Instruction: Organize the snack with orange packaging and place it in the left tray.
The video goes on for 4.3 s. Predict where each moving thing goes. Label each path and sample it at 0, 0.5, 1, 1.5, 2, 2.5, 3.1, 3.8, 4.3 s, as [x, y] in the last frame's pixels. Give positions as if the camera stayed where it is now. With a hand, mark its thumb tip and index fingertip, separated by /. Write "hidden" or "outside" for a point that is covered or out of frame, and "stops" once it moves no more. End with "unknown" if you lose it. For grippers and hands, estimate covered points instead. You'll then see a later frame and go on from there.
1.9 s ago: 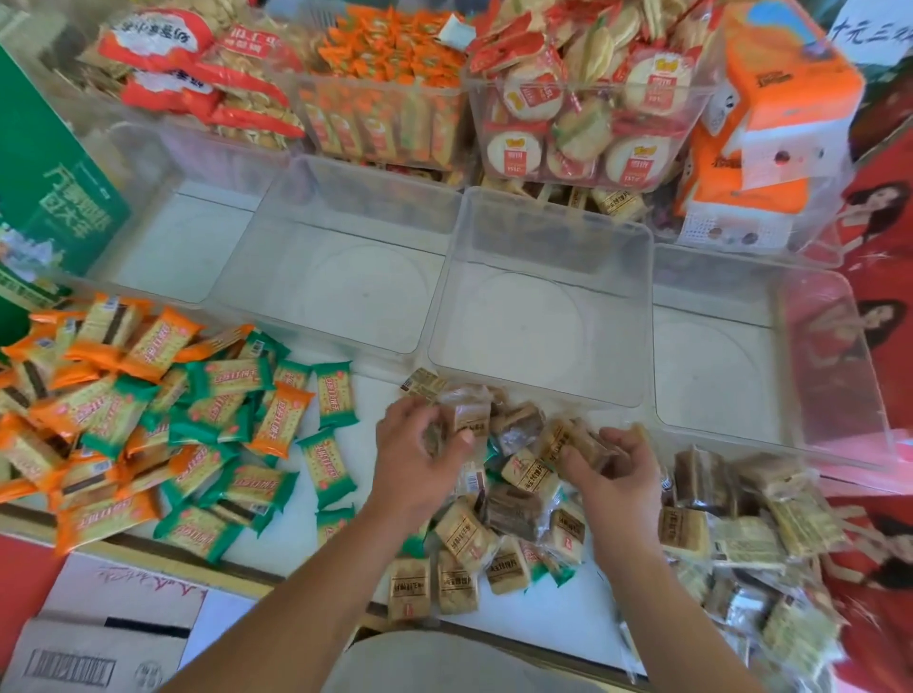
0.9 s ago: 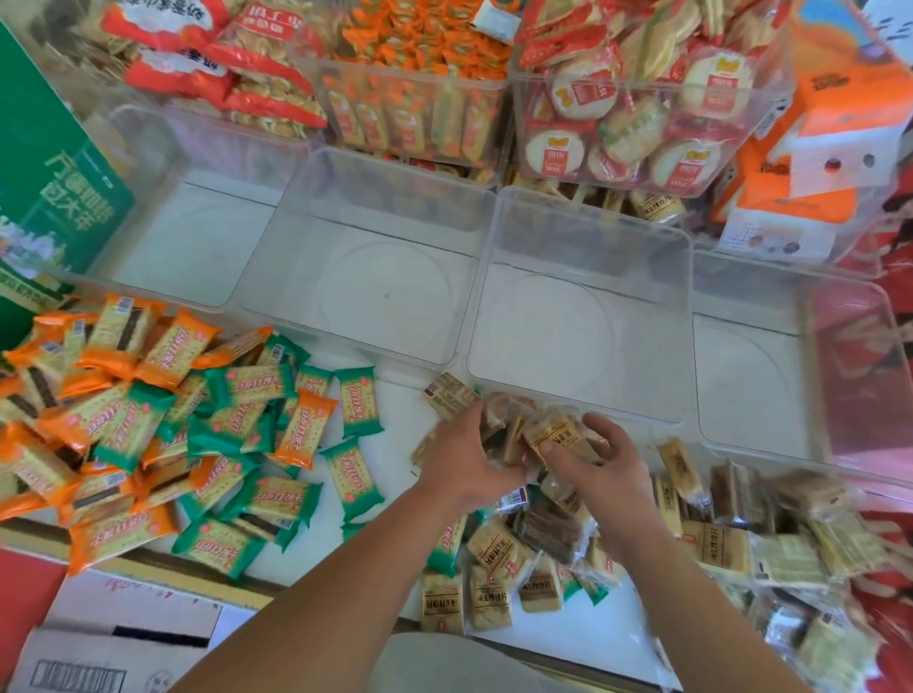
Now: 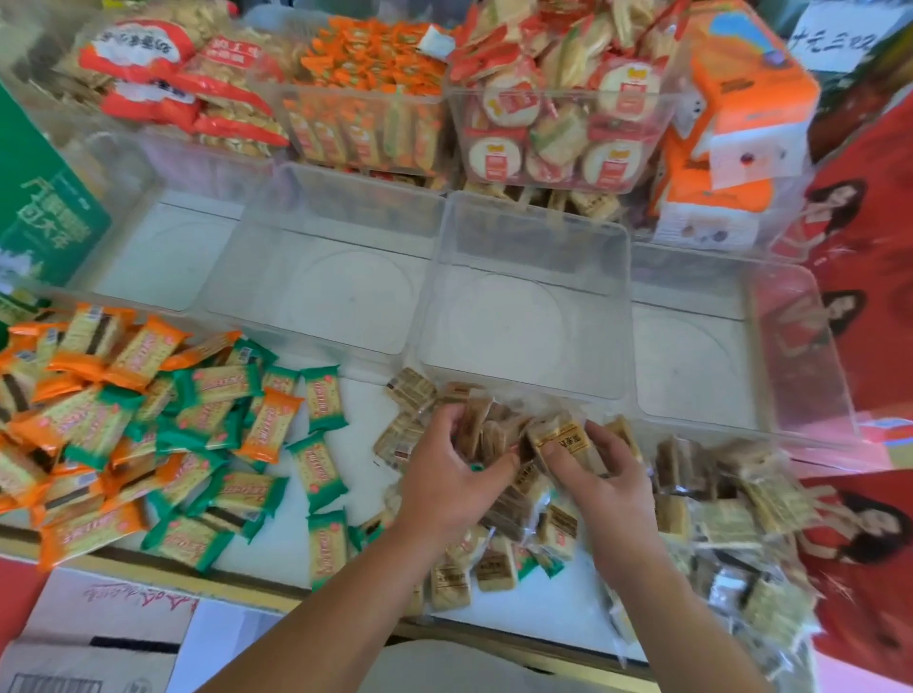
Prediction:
bunch of brown clear-wrapped cakes: [485, 432] [645, 594] [676, 591] [662, 594] [657, 592] hidden hidden hidden hidden
bunch of tan clear-wrapped cakes: [565, 440] [784, 634] [726, 604] [712, 596] [699, 586] hidden hidden hidden hidden
green-edged biscuit packet: [328, 547] [328, 547] [328, 547] [328, 547] [328, 547] [328, 547] [328, 547] [354, 532] [258, 437]
left hand: [520, 457]/[479, 408] [681, 625]/[635, 571] [698, 627]/[677, 564] [671, 604]/[614, 543] [662, 616]/[644, 620] [601, 619]/[590, 619] [325, 581]/[301, 575] [354, 532]/[332, 531] [282, 470]/[270, 448]
right hand: [546, 451]/[576, 424] [776, 646]/[800, 621] [716, 636]/[749, 582] [711, 633]/[743, 576] [697, 632]/[731, 625] [667, 639]/[669, 641] [466, 570]/[484, 559] [332, 519]/[345, 514] [411, 491]/[406, 487]

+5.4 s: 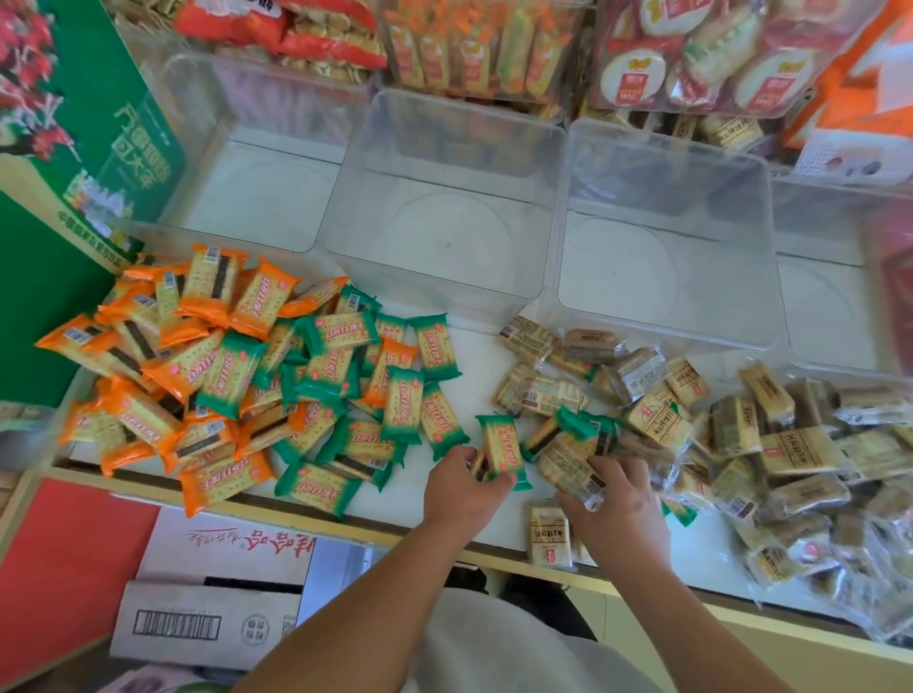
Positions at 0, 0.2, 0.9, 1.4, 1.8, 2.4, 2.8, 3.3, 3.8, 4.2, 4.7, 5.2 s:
pair of green-edged biscuit packets: [501, 450] [477, 441] [374, 354] stops
green-edged biscuit packet: hidden hidden [551, 446] [542, 452] [469, 365] [408, 330] stops
small stack of tan wrapped cakes: [571, 473] [541, 467] [488, 472] [491, 488] [492, 490] [492, 490] [509, 490] [558, 529] [528, 483] [566, 475] [570, 495] [582, 502]
tan wrapped cakes with red logo: hidden hidden hidden hidden hidden hidden [595, 533] [617, 535] [586, 541] [583, 528] [659, 538] [655, 526]
left hand: [514, 470]/[485, 458] [483, 462]/[454, 450] [478, 460]/[480, 432] [485, 488]/[472, 454] [431, 460]/[427, 449] [486, 490]/[483, 444] [524, 501]/[500, 497] [575, 536]/[536, 514] [542, 487]/[517, 470] [584, 486]/[564, 448] [588, 509]/[571, 473] [606, 519]/[577, 439]
right hand: [559, 491]/[594, 460] [530, 487]/[563, 464] [586, 469]/[587, 454] [554, 456]/[564, 422] [461, 372]/[473, 360] [588, 514]/[589, 513] [644, 518]/[673, 510] [603, 533]/[621, 528] [580, 523]/[597, 521] [555, 526]/[586, 519] [645, 523]/[677, 522] [647, 516]/[684, 504]

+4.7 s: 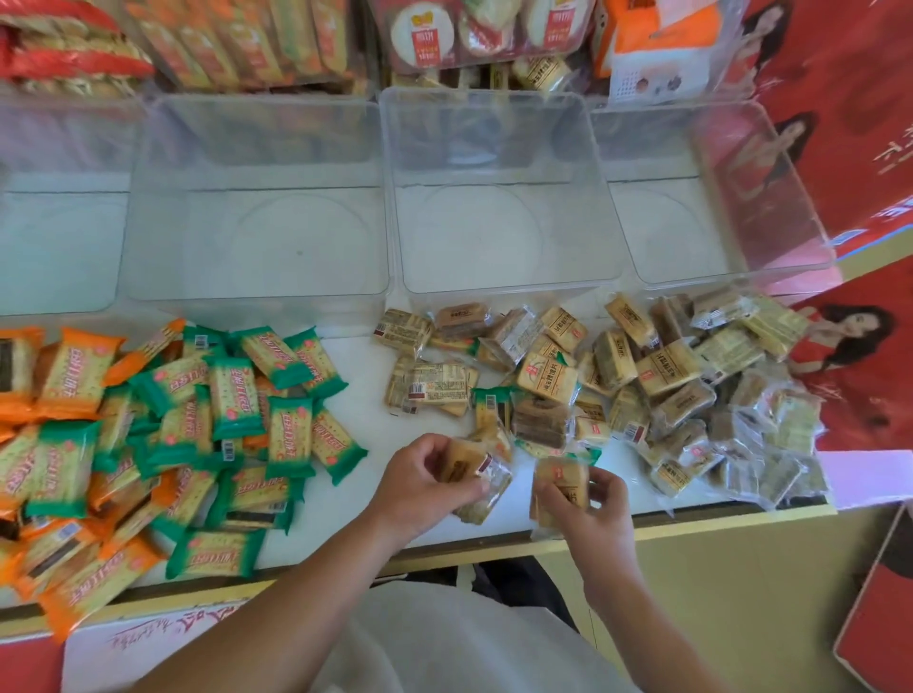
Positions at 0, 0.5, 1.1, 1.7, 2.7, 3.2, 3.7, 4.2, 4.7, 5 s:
small stack of tan wrapped cakes: [474, 476] [489, 477] [617, 466] [717, 314] [690, 331] stops
tan wrapped cakes with red logo: [561, 490] [554, 481] [713, 456] [760, 315] [769, 307] stops
green-edged biscuit packet: [492, 412] [492, 412] [492, 412] [492, 412] [492, 412] [492, 412] [492, 412] [477, 481] [476, 496] [491, 505]
green-edged biscuit packet: hidden hidden hidden hidden hidden hidden hidden hidden [539, 473] [561, 459]
left hand: [487, 486]/[468, 455] [507, 490]/[470, 417] [644, 474]/[606, 429] [764, 312]/[682, 271] [579, 390]/[568, 352] [509, 423]/[511, 384] [462, 452]/[463, 404] [479, 497]/[449, 458] [485, 504]/[473, 519] [496, 518]/[491, 525]
right hand: [542, 482]/[575, 469] [541, 476]/[577, 451] [705, 451]/[743, 428] [763, 336]/[780, 293] [648, 378]/[633, 359] [556, 403]/[550, 383] [523, 416]/[537, 388] [540, 459]/[541, 460] [541, 490]/[554, 446] [561, 477]/[562, 447]

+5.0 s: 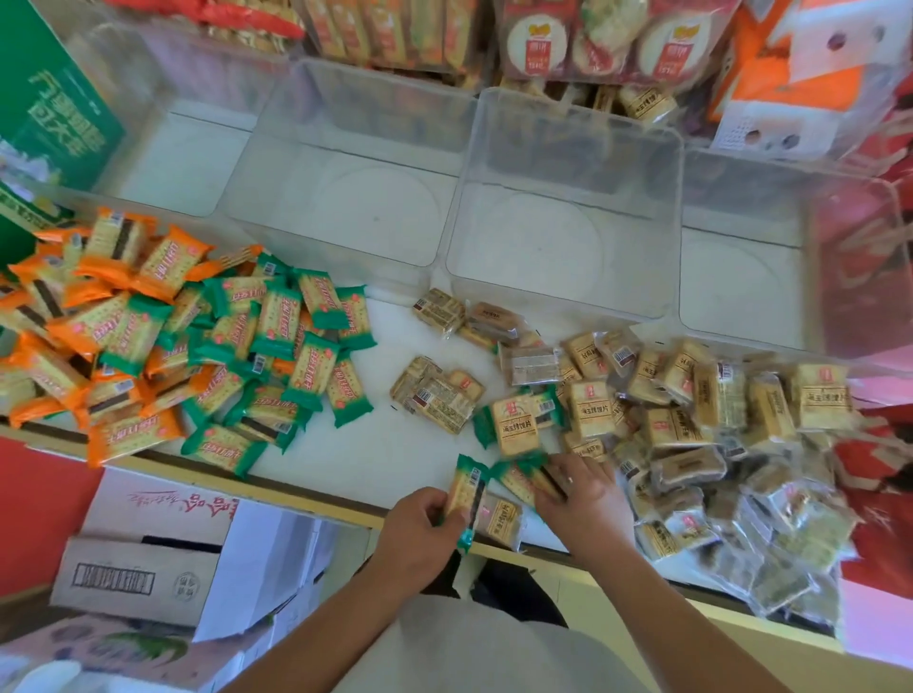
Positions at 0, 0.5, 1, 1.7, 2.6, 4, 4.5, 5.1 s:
green-edged biscuit packet: [466, 497] [511, 474] [526, 473] [367, 394] [290, 309] [280, 320] stops
green-edged biscuit packet: [548, 479] [628, 502] [643, 494] [422, 412] [354, 349] [344, 357] stops
green-edged biscuit packet: [518, 483] [540, 476] [561, 473] [401, 405] hidden hidden hidden hidden
green-edged biscuit packet: hidden hidden hidden hidden hidden [474, 319] [484, 331] [442, 348]
brown wrapped cake with tan label: [498, 520] [498, 520] [498, 520] [498, 520] [498, 520] [498, 520] [498, 520] [478, 492]
left hand: [463, 507]/[457, 512] [540, 485]/[511, 457] [570, 503]/[534, 471] [364, 386]/[336, 348] [305, 362]/[305, 330] [462, 357]/[469, 353] [467, 348]/[475, 318] [431, 361]/[423, 332]
right hand: [541, 496]/[553, 468] [621, 514]/[644, 495] [621, 500]/[648, 453] [408, 398]/[418, 375] [344, 342]/[351, 350] [512, 408]/[527, 377] [552, 429]/[558, 413] [473, 487]/[502, 481]

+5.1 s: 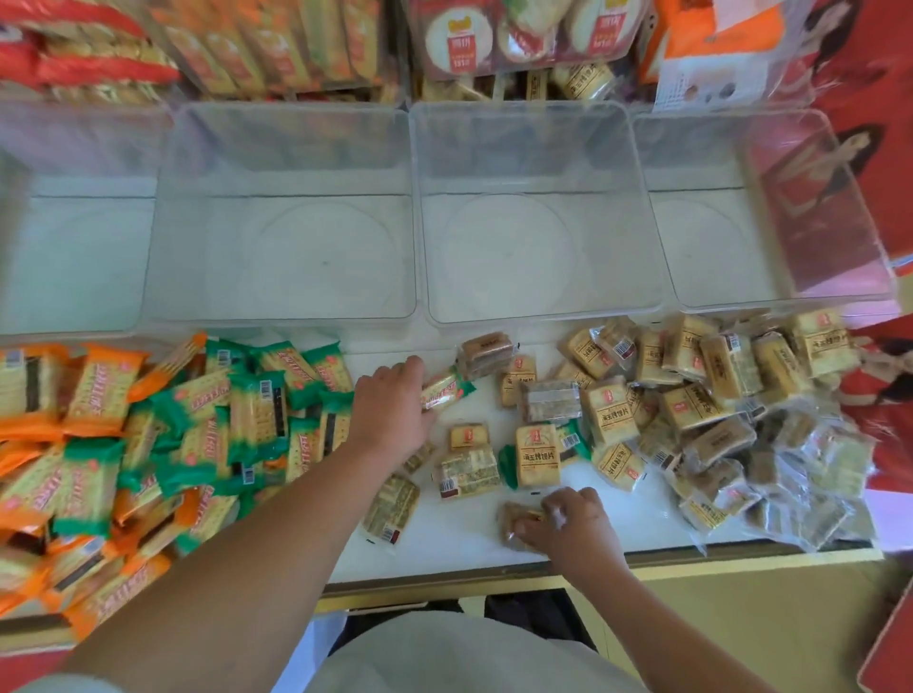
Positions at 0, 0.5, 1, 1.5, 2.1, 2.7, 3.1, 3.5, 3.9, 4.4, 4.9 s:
green-edged biscuit packet: [444, 390] [521, 453] [785, 447] [773, 429] [641, 469] [241, 421] [218, 426] stops
olive-tan wrapped cakes: [391, 507] [391, 507] [391, 507] [391, 507] [391, 507] [391, 507] [396, 501] [402, 516] [447, 474] [502, 487] [506, 503]
brown wrapped cake with tan label: [524, 526] [484, 514] [484, 514] [484, 514] [484, 514] [484, 514] [484, 514] [484, 515] [536, 545] [553, 450] [559, 495]
left hand: [437, 407]/[419, 379] [515, 457]/[502, 431] [633, 463]/[629, 448] [619, 481]/[618, 470] [662, 495]/[636, 463] [228, 444]/[197, 427] [392, 519]/[379, 487] [418, 527]/[391, 509] [452, 474]/[437, 483] [501, 510]/[488, 479] [519, 520]/[487, 489]
right hand: [519, 524]/[543, 506] [545, 467]/[552, 444] [804, 447]/[810, 437] [794, 441]/[835, 418] [662, 472]/[665, 446] [422, 490]/[415, 492] [512, 482]/[515, 486] [464, 560]/[480, 522] [525, 568]/[544, 549] [527, 470]/[559, 431] [558, 506]/[582, 476]

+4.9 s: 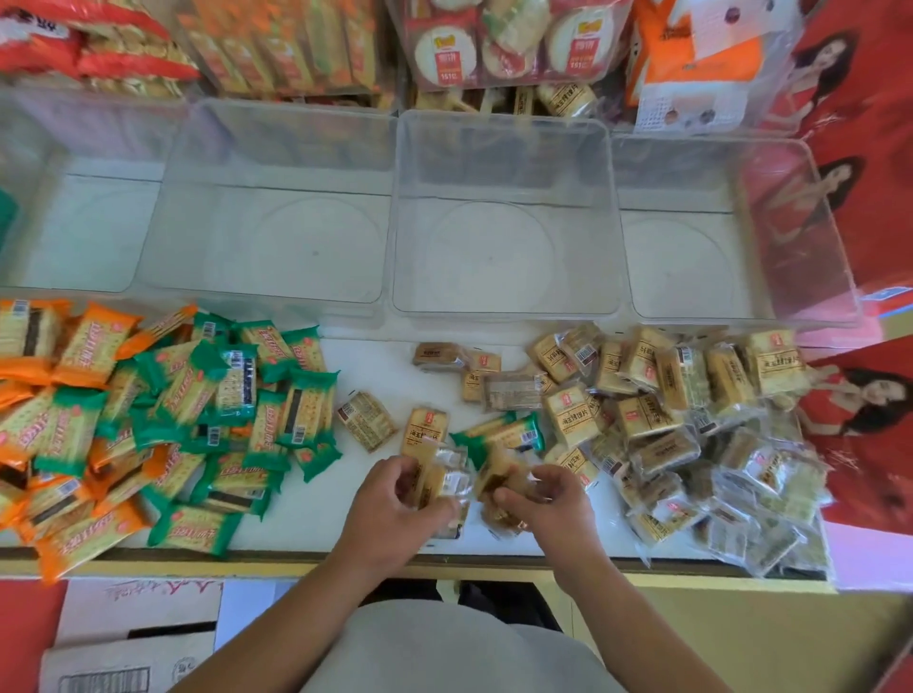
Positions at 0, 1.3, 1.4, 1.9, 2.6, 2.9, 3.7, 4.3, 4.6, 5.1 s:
olive-tan wrapped cakes: [444, 486] [570, 501] [570, 502] [567, 503] hidden hidden hidden hidden hidden hidden
brown wrapped cake with tan label: [506, 490] [611, 519] [612, 522] hidden hidden hidden hidden hidden hidden hidden
green-edged biscuit packet: [501, 436] [501, 436] [501, 436] [508, 437] [333, 462] [307, 490] [336, 497] [336, 497] [329, 494] [364, 482]
dark brown clear-wrapped cake: [512, 391] [512, 391] [512, 391] [512, 391] [512, 391] [498, 388] [511, 434] [499, 437] stops
olive-tan wrapped cake: [367, 420] [367, 420] [367, 420] [367, 420] [367, 420] [367, 420] [442, 406] [431, 420] stops
tan wrapped cake with red logo: [425, 430] [425, 430] [425, 430] [425, 430] [425, 430] [425, 430] [479, 461] [456, 468] stops
left hand: [455, 503]/[431, 472] [552, 527]/[524, 469] [554, 523]/[529, 468] [487, 462]/[486, 422] [343, 495]/[314, 468] [284, 546]/[265, 497] [466, 469]/[483, 415] [289, 502]/[299, 484] [260, 530]/[265, 506] [305, 534]/[281, 502]
right hand: [498, 497]/[530, 473] [581, 558]/[604, 528] [592, 544]/[605, 528] [600, 496]/[596, 499] [440, 448]/[444, 430] [504, 414]/[506, 369] [529, 435]/[532, 417] [452, 394]/[473, 361] [315, 519]/[323, 471] [340, 498]/[357, 461]

